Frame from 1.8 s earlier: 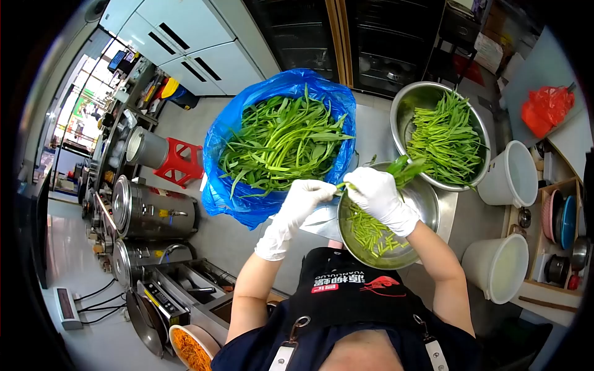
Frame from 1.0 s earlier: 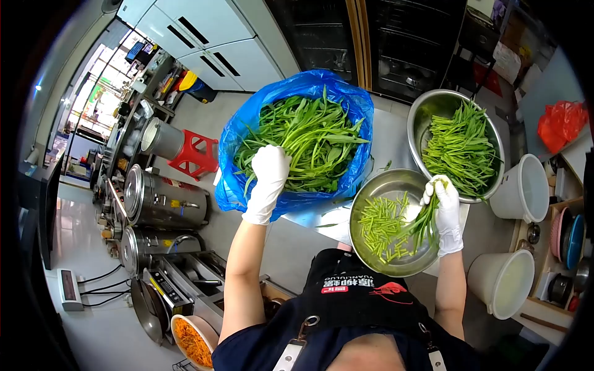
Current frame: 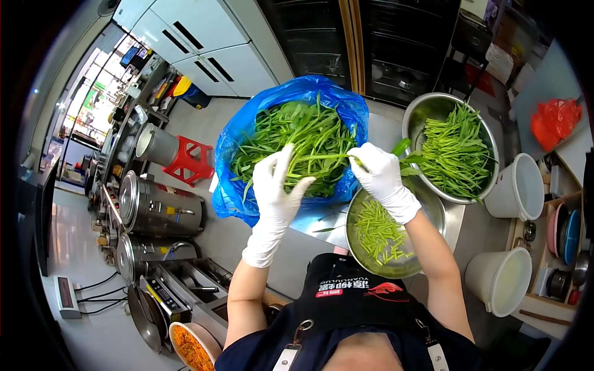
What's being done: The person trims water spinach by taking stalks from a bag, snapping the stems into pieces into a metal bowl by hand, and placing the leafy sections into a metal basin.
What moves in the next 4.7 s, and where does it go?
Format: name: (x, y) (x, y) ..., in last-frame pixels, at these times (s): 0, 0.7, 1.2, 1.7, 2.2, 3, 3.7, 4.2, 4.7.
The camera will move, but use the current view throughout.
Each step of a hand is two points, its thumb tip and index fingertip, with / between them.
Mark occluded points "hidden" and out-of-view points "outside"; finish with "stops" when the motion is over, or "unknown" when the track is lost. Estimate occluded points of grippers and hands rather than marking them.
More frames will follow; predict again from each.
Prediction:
bunch of leafy water spinach tops: (390, 162) (390, 167) (384, 167) (383, 195) (377, 213) (445, 190) (419, 221) (401, 222) (390, 171)
water spinach stalk: (339, 156) (338, 163) (351, 173) (361, 184) (356, 187) hidden hidden hidden hidden
water spinach stalk: hidden hidden hidden hidden hidden hidden (299, 132) (299, 109) (338, 133)
left hand: (307, 178)/(292, 148) (303, 175)/(301, 168) (316, 185)/(322, 177) (314, 180)/(313, 174) (329, 169)/(329, 165) (364, 218)/(358, 203) (289, 151)/(288, 152) (293, 168)/(294, 168) (324, 185)/(331, 176)
right hand: (353, 162)/(352, 155) (350, 173)/(349, 166) (332, 184)/(333, 179) (356, 159)/(352, 162) (354, 183)/(351, 190) (462, 160)/(457, 160) (437, 181)/(431, 182) (396, 189)/(392, 188) (338, 199)/(329, 185)

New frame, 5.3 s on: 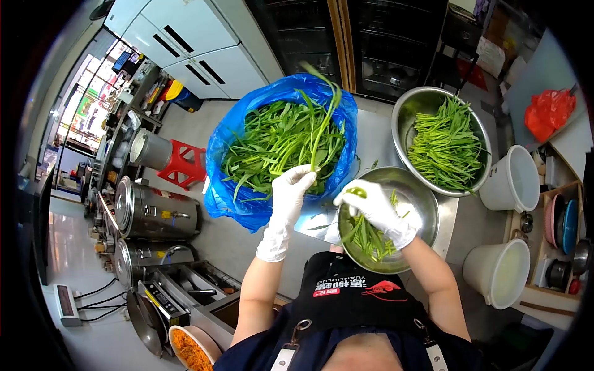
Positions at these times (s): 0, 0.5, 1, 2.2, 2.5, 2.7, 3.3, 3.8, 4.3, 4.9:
bunch of leafy water spinach tops: (366, 224) (395, 167) (420, 197) (411, 219) (406, 215) (387, 206) (365, 162) (386, 160) (379, 178) (360, 224)
water spinach stalk: (328, 116) (371, 181) hidden hidden hidden hidden hidden hidden hidden hidden
water spinach stalk: hidden hidden hidden (272, 137) (270, 131) (262, 124) (296, 151) (332, 164) (344, 176) (349, 204)
left hand: (313, 175)/(314, 169) (331, 206)/(337, 193) (336, 209)/(337, 192) (251, 146)/(245, 130) (242, 153)/(236, 138) (228, 152)/(219, 141) (261, 177)/(255, 162) (290, 179)/(290, 168) (307, 190)/(308, 185) (339, 191)/(338, 189)
right hand: (344, 197)/(341, 200) (349, 200)/(341, 189) (425, 169)/(421, 169) (429, 186)/(423, 188) (413, 178)/(408, 180) (377, 174)/(371, 173) (336, 159)/(334, 151) (344, 168)/(343, 161) (368, 147)/(365, 142) (353, 184)/(348, 185)

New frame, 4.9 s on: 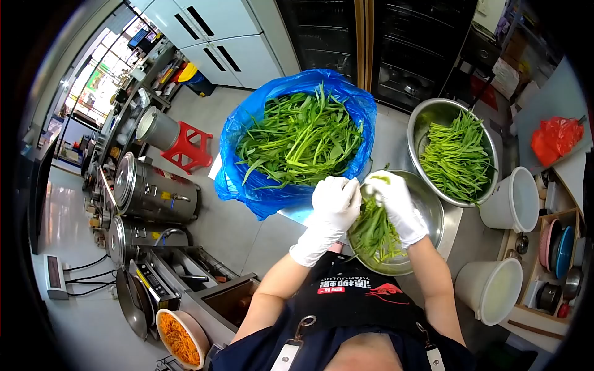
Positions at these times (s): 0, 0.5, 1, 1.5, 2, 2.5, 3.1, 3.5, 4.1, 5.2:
bunch of leafy water spinach tops: (373, 221) (440, 224) (419, 228) (410, 193) (419, 161) (411, 173) (390, 212) (439, 212) (424, 218) (407, 168)
water spinach stalk: hidden hidden (306, 97) (356, 124) (363, 163) (372, 169) hidden hidden hidden hidden
water spinach stalk: hidden hidden hidden hidden hidden hidden hidden hidden (304, 98) (375, 170)
left hand: (357, 186)/(357, 184) (300, 148)/(296, 146) (286, 131)/(283, 129) (294, 151)/(296, 146) (311, 171)/(316, 164) (337, 184)/(336, 181) (366, 199)/(371, 194) (297, 155)/(296, 155) (285, 131)/(285, 133) (343, 180)/(346, 176)
right hand: (371, 181)/(366, 181) (461, 196)/(454, 196) (439, 191)/(434, 191) (402, 163)/(401, 158) (371, 168)/(370, 161) (367, 177)/(365, 170) (399, 169)/(394, 168) (457, 187)/(453, 185) (443, 190)/(439, 189) (357, 188)/(356, 178)

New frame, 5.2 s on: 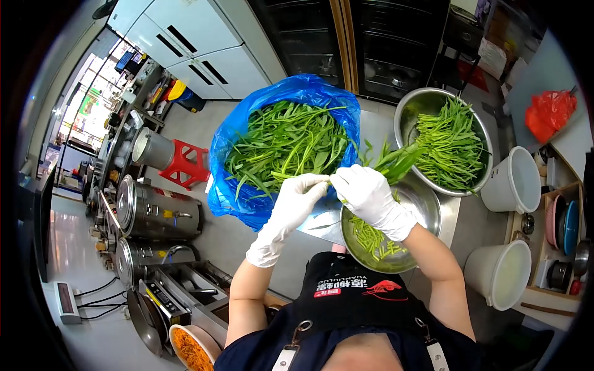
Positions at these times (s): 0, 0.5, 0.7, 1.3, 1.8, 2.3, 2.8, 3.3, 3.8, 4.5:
bunch of leafy water spinach tops: (392, 165) (404, 194) (441, 193) (404, 206) (397, 193) (398, 194) (398, 206) (484, 161) (465, 156) hidden
bare water spinach stem: (327, 110) (327, 110) (327, 110) (329, 112) (355, 96) (404, 167) (403, 170) hidden hidden hidden
left hand: (326, 186)/(330, 181) (366, 213)/(370, 208) (348, 146)/(341, 148) (315, 110)/(310, 108) (335, 108)/(332, 107) (389, 181)/(387, 175) (389, 175)/(398, 169) (380, 235)/(385, 217) (366, 229)/(366, 216) (317, 208)/(318, 202)
right hand: (340, 192)/(338, 183) (417, 155)/(414, 154) (449, 165)/(446, 165) (425, 161)/(423, 164) (412, 151)/(408, 153) (410, 154)/(403, 152) (399, 177)/(395, 177) (502, 129)/(496, 126) (423, 162)/(429, 155) (392, 162)/(394, 155)

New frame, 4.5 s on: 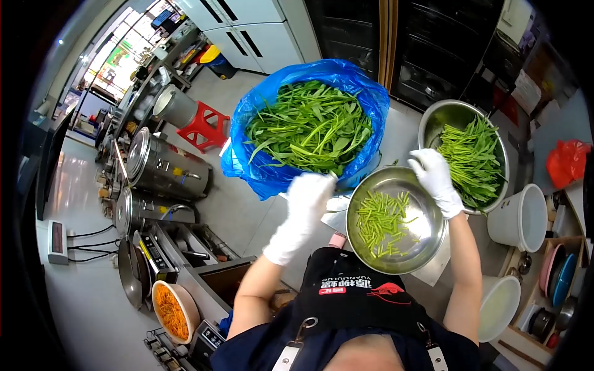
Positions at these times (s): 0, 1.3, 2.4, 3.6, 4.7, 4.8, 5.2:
small bunch of water spinach stalks: hidden (312, 114) (308, 100) (317, 107) (351, 119) (360, 121) (370, 163)
left hand: (328, 189)/(331, 183) (293, 135)/(291, 138) (298, 126)/(297, 130) (309, 132)/(314, 132) (320, 170)/(320, 163) stops
right hand: (411, 161)/(414, 155) (318, 166)/(318, 147) (326, 160)/(325, 150) (317, 148)/(315, 141) (386, 150)/(386, 139) (379, 153)/(375, 141) (371, 169)/(369, 165)

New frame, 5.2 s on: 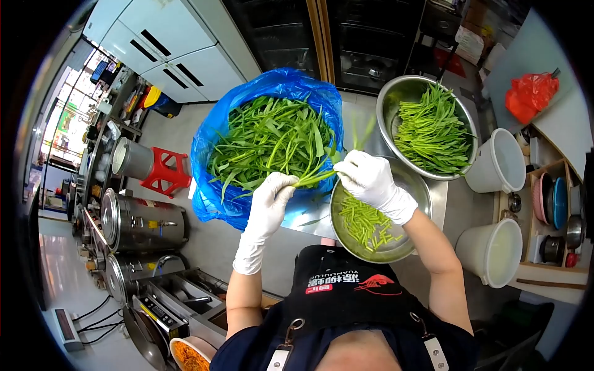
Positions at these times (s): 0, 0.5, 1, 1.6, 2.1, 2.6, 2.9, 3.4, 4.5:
small bunch of water spinach stalks: (342, 167) (350, 166) (369, 183) (430, 201) (423, 201) (413, 200) (404, 208) (382, 200) (348, 147)
small bunch of water spinach stalks: hidden hidden hidden hidden (281, 139) (283, 143) (266, 126) (241, 131) (289, 148)
left hand: (293, 190)/(294, 184) (314, 189)/(315, 185) (342, 202)/(346, 210) (348, 186)/(338, 179) (268, 150)/(262, 152) (254, 159)/(254, 155) (231, 148)/(227, 145) (200, 153)/(196, 148) (230, 166)/(227, 158)
right hand: (344, 173)/(341, 169) (360, 158)/(356, 154) (354, 210)/(351, 204) (426, 167)/(420, 166) (422, 177)/(416, 178) (411, 170)/(404, 174) (401, 169)/(393, 175) (365, 166)/(357, 169) (297, 152)/(291, 145)

